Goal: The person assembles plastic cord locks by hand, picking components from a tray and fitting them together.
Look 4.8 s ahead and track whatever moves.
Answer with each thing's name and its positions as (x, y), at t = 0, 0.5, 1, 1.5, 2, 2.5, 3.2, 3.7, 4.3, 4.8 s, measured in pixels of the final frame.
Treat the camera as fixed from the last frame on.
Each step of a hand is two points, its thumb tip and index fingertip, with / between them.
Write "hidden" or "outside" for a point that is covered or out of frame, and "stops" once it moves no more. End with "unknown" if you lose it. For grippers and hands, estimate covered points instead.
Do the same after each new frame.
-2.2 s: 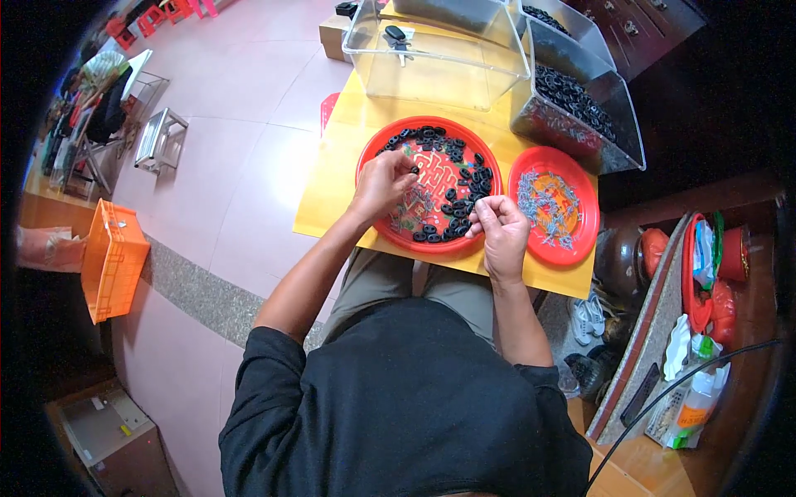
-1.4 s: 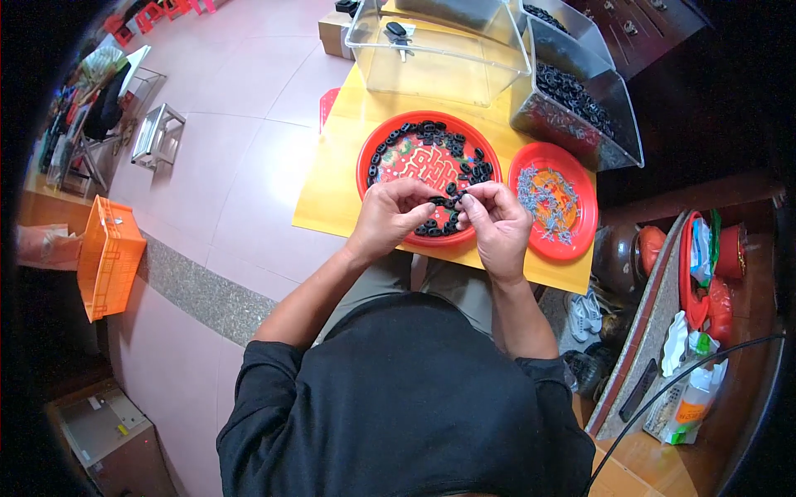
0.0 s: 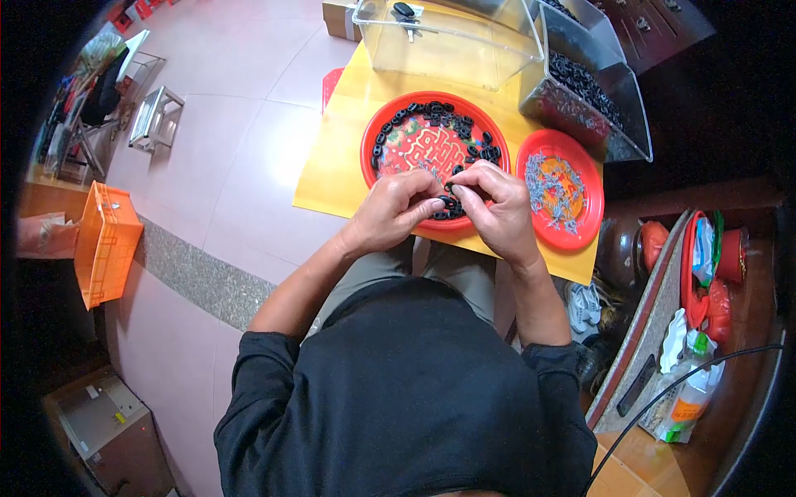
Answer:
black cord lock plunger: hidden hidden hidden hidden hidden hidden (462, 136) (467, 140) (453, 158) (438, 170)
left hand: (440, 204)/(432, 198) (439, 202)/(433, 204) (448, 205)/(440, 211) (434, 197)/(436, 199) (388, 182)/(387, 186) (393, 189)/(391, 190) (419, 153)/(415, 153) (424, 151)/(420, 150) (435, 167)/(436, 157) (431, 168)/(429, 154)
right hand: (464, 187)/(460, 183) (458, 194)/(456, 187) (448, 217)/(457, 200) (492, 166)/(497, 153) (498, 127)/(496, 119) (466, 131)/(468, 132) (469, 139)/(473, 139) (473, 142)/(473, 140) (455, 162)/(450, 154) (442, 172)/(441, 168)

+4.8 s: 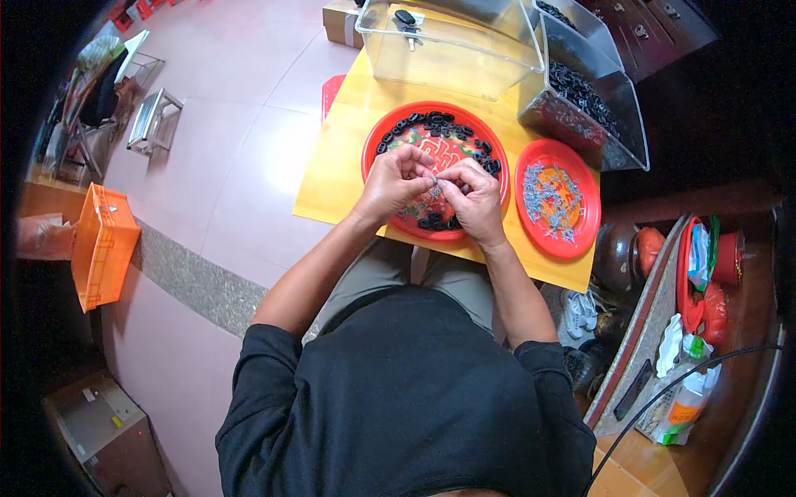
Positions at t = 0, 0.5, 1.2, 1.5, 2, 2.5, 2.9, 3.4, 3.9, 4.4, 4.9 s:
black cord lock plunger: (439, 180) (444, 173) (444, 178) (446, 177) (450, 179) (452, 176) (451, 179) (451, 182) (460, 193) (472, 190) (472, 185)
left hand: (432, 178)/(430, 164) (426, 177)/(425, 176) (437, 176)/(443, 183) (437, 176)/(445, 184) (441, 179)/(444, 188) (440, 174)/(447, 185) (438, 175)/(445, 187) (440, 179)/(445, 190) (432, 175)/(428, 176) (390, 154)/(389, 149) (402, 158)/(403, 152)
right hand: (443, 183)/(442, 178) (450, 174)/(448, 170) (450, 177)/(450, 181) (453, 177)/(453, 183) (451, 180)/(455, 186) (456, 177)/(457, 183) (453, 180)/(455, 185) (455, 183)/(457, 189) (463, 190)/(465, 195) (475, 189)/(477, 192) (475, 185)/(475, 188)

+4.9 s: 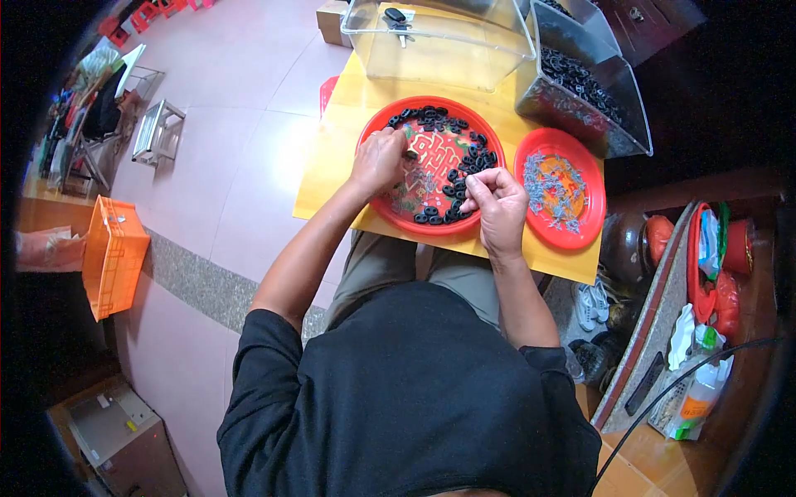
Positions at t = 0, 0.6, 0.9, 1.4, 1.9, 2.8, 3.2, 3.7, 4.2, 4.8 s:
black cord lock plunger: (468, 178) (481, 174) (485, 174) (499, 174) (487, 171) (435, 196) (436, 200) (439, 206) (445, 206) (447, 207)
black oval cord lock housing: (409, 154) (429, 156) (447, 148) (443, 160) (438, 175) (432, 205) (432, 206) (437, 212) (443, 210) (446, 212)
left hand: (399, 154)/(400, 148) (424, 156)/(419, 149) (428, 156)/(422, 146) (450, 154)/(443, 142) (436, 177)/(437, 174) (426, 214)/(420, 210) (427, 209)/(424, 210) (430, 212)/(427, 215) (438, 212)/(434, 214) (441, 212)/(437, 214)
right hand: (471, 177)/(472, 181) (484, 173)/(486, 176) (489, 172)/(491, 177) (502, 175)/(504, 180) (488, 171)/(490, 174) (445, 196)/(443, 193) (440, 211)/(441, 199) (435, 221)/(443, 203) (440, 221)/(445, 196) (441, 222)/(449, 198)

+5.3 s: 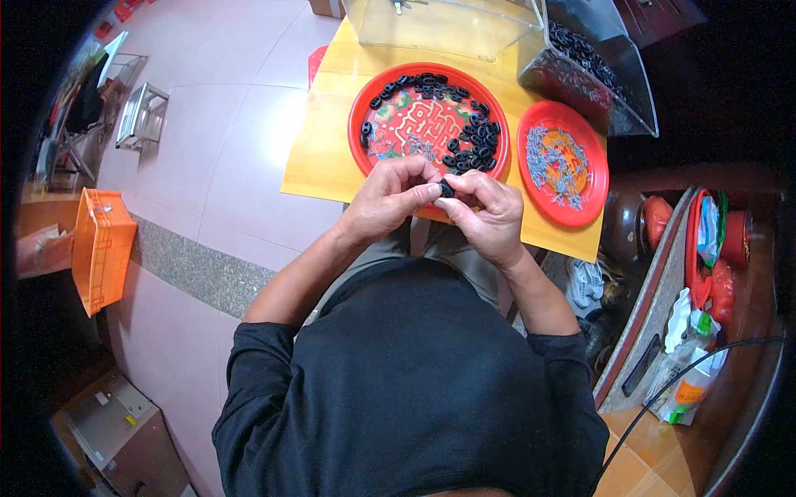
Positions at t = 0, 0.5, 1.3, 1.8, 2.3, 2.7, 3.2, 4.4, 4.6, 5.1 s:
black oval cord lock housing: (445, 190) (445, 190) (456, 182) (453, 190) (449, 196) (448, 200) (447, 204) (450, 208) (446, 215) (450, 236)
left hand: (443, 190)/(439, 190) (441, 188)/(439, 189) (450, 183)/(452, 185) (448, 186)/(447, 195) (450, 204)/(443, 210) (446, 207)/(439, 213) (443, 212)/(437, 212) (447, 213)/(444, 214) (443, 213)/(440, 217) (446, 237)/(441, 232)
right hand: (441, 201)/(445, 181) (439, 199)/(448, 191) (462, 188)/(460, 184) (461, 193)/(463, 202) (458, 201)/(461, 206) (460, 202)/(463, 205) (454, 209)/(457, 207) (461, 208)/(456, 211) (459, 214)/(453, 217) (459, 236)/(460, 236)

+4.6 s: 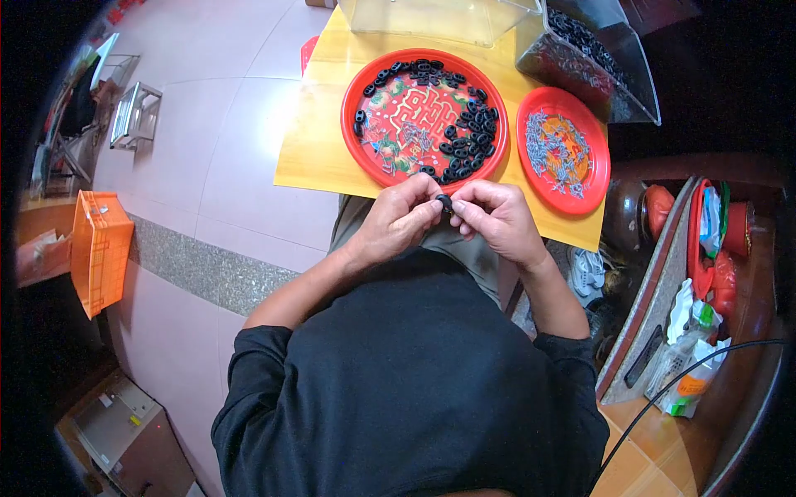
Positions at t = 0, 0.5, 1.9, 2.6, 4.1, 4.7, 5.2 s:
black oval cord lock housing: (444, 204) (448, 225) (446, 198) (432, 164) (428, 148) (432, 143) (424, 129)
left hand: (441, 202)/(437, 206) (444, 227)/(439, 221) (446, 196)/(444, 199) (427, 159)/(431, 163) (416, 144)/(426, 140) (424, 150)/(434, 133) (422, 131)/(424, 118)
right hand: (457, 202)/(451, 206) (458, 225)/(459, 225) (453, 204)/(457, 199) (439, 169)/(443, 177) (467, 156)/(466, 154) (464, 149)/(463, 148) (467, 147)/(467, 148)

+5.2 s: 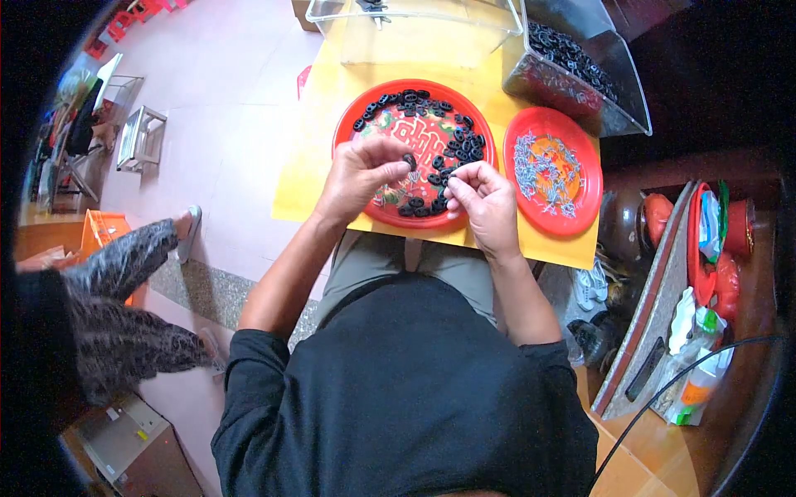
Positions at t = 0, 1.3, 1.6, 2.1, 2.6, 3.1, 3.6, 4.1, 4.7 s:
black cord lock plunger: (449, 178) (448, 155) (444, 156) (430, 163) (422, 170) (417, 182) (425, 175) (427, 181) (433, 178)
black oval cord lock housing: (409, 163) (386, 155) (387, 164) (399, 175) (404, 180) (409, 179) (410, 185) (410, 187) (403, 180)
left hand: (406, 165)/(408, 151) (380, 157)/(381, 150) (383, 166)/(385, 156) (395, 178)/(397, 167) (398, 185)/(406, 169) (402, 181)/(409, 168) (408, 189)/(411, 179) (406, 188)/(411, 174) (397, 183)/(406, 169)
right hand: (451, 177)/(452, 178) (455, 158)/(450, 149) (449, 158)/(448, 150) (441, 170)/(432, 157) (429, 175)/(425, 166) (425, 189)/(421, 179) (432, 179)/(437, 175) (431, 187)/(435, 182) (437, 184)/(437, 171)

